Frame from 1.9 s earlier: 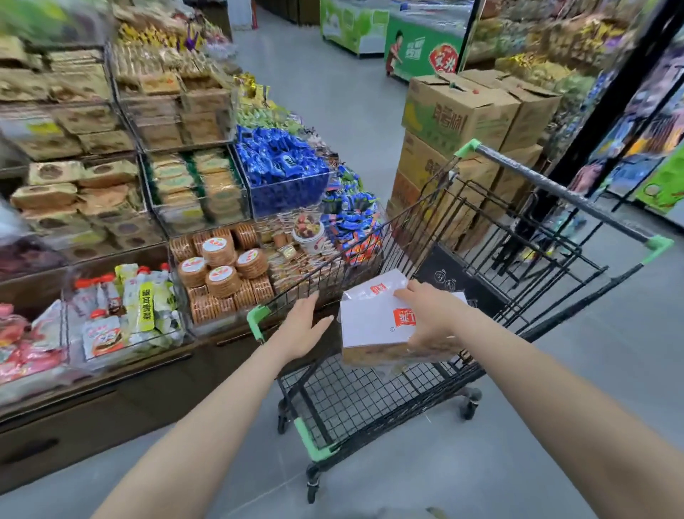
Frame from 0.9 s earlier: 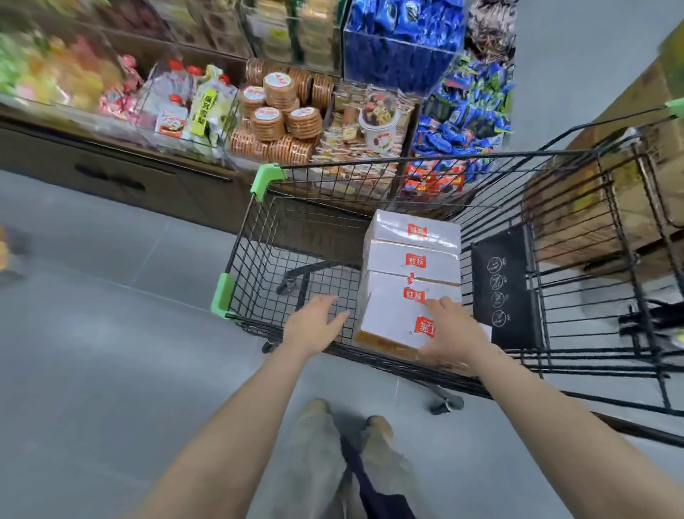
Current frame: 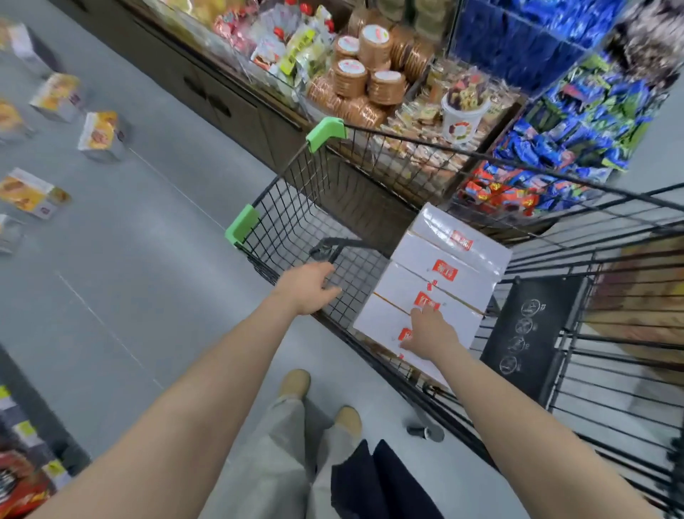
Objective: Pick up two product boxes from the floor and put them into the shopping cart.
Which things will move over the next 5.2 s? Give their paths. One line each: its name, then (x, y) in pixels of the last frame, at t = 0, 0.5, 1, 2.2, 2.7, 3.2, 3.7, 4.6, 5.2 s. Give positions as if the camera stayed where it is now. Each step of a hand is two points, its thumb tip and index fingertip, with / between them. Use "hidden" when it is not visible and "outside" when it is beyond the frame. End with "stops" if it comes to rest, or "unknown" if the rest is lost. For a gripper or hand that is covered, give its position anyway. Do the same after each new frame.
yellow and white snack box: (103, 135) (103, 135) (103, 135) (103, 135) (103, 135) (103, 135) (103, 133) outside outside
left hand: (341, 285)/(336, 263) (189, 246)/(184, 240) outside outside outside outside (81, 120)/(82, 138) outside outside
right hand: (399, 340)/(412, 313) (260, 220)/(270, 211) outside outside outside (18, 19)/(30, 24) (101, 114)/(112, 112) outside outside

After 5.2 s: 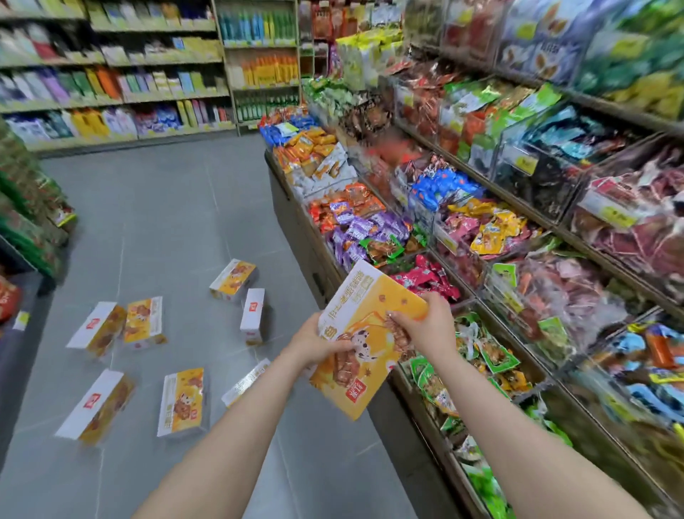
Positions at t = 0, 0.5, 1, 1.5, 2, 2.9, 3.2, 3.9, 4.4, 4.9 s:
yellow and white snack box: (363, 337) (378, 251) (316, 258) (318, 491) hidden hidden hidden hidden hidden hidden
left hand: (363, 342)/(339, 321) (342, 235)/(362, 258) (278, 210)/(280, 219) (277, 400)/(304, 288) outside unknown
right hand: (391, 311)/(414, 299) (371, 237)/(381, 170) (302, 213)/(308, 123) (290, 415)/(299, 261) outside unknown

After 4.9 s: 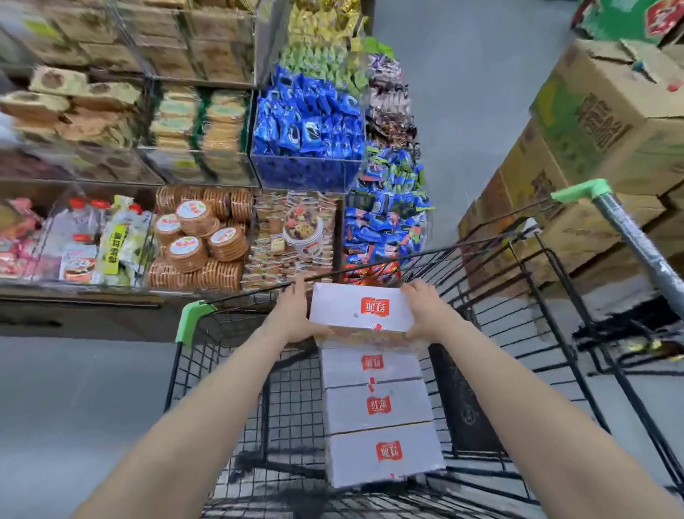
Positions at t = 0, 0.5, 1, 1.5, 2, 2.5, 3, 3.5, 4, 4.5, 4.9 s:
yellow and white snack box: (363, 312) (362, 310) (365, 310) (396, 298) stops
left hand: (336, 327)/(299, 270) (345, 319)/(332, 305) (349, 321)/(328, 300) (120, 399)/(102, 390) outside outside outside unknown
right hand: (391, 333)/(403, 286) (397, 319)/(396, 274) (393, 323)/(400, 274) (221, 325)/(221, 296) outside outside outside outside outside outside outside

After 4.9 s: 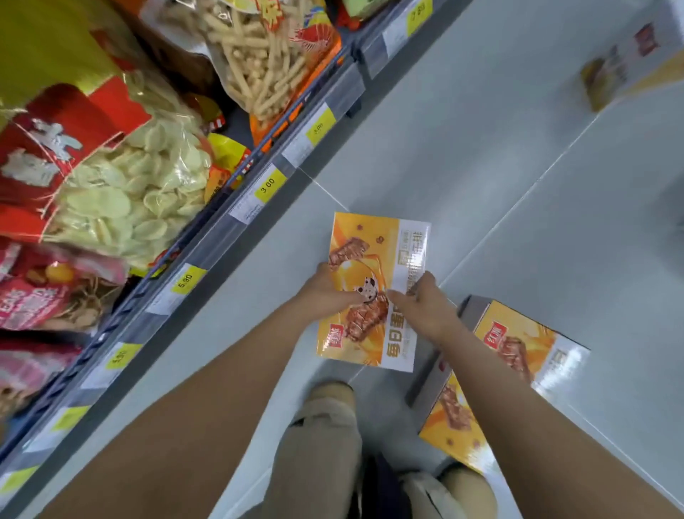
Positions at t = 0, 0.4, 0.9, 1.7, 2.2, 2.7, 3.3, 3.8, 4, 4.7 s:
yellow and white snack box: (374, 291) (477, 291) hidden hidden hidden hidden hidden hidden hidden hidden
left hand: (368, 301)/(343, 275) (436, 335)/(374, 239) unknown
right hand: (391, 290)/(409, 278) (529, 298)/(591, 264) unknown

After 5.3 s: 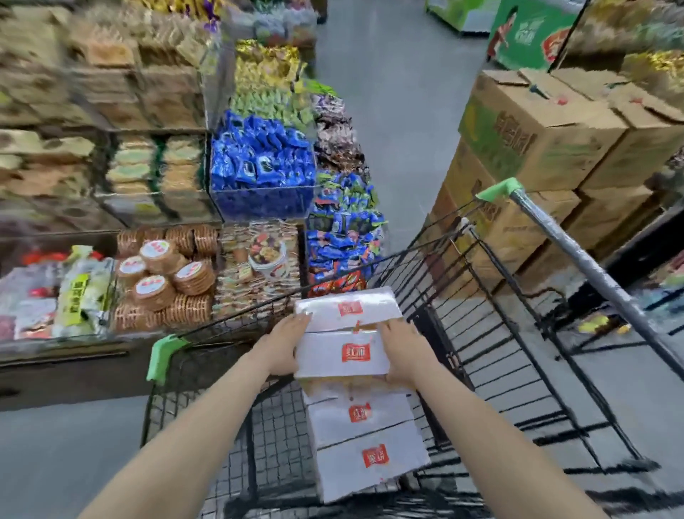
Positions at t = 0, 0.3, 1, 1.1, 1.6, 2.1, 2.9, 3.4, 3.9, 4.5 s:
yellow and white snack box: (344, 355) (345, 355) (352, 352) (353, 352) (354, 354) (359, 352) (348, 361) stops
left hand: (302, 358)/(308, 310) (296, 364)/(312, 313) (329, 370)/(312, 348) (333, 374)/(318, 351) (320, 378)/(306, 347) (324, 366)/(311, 333) (167, 414)/(147, 409) outside unknown
right hand: (378, 365)/(380, 321) (386, 386)/(379, 337) (369, 369)/(337, 308) (374, 367)/(338, 310) (370, 369)/(336, 314) (382, 359)/(393, 296) (228, 346)/(230, 315) outside outside outside

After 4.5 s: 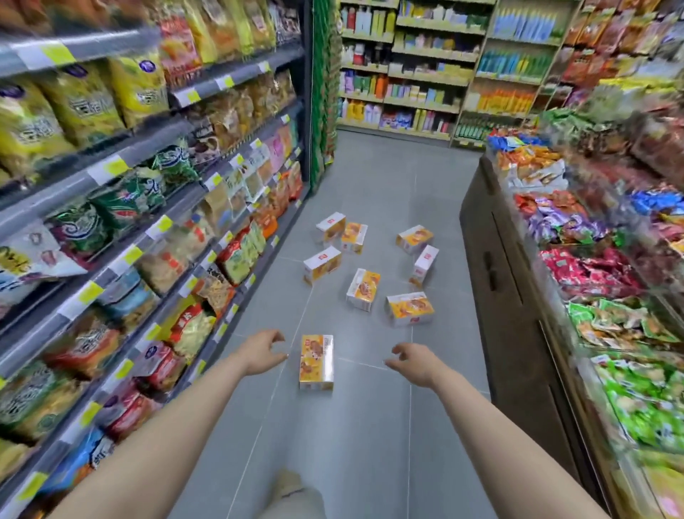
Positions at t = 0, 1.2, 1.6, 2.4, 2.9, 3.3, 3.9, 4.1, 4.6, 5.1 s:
yellow and white snack box: (316, 361) (316, 361) (318, 355) (347, 238) (382, 199) (429, 240) outside outside outside hidden
left hand: (286, 352)/(282, 337) (311, 335)/(307, 333) (316, 347)/(313, 340) (340, 232)/(336, 217) (381, 185)/(397, 158) (436, 220)/(475, 186) outside outside outside unknown
right hand: (384, 360)/(393, 353) (331, 333)/(337, 333) (322, 341)/(328, 340) (346, 238)/(361, 233) (388, 210)/(399, 204) (435, 259)/(449, 265) outside outside unknown

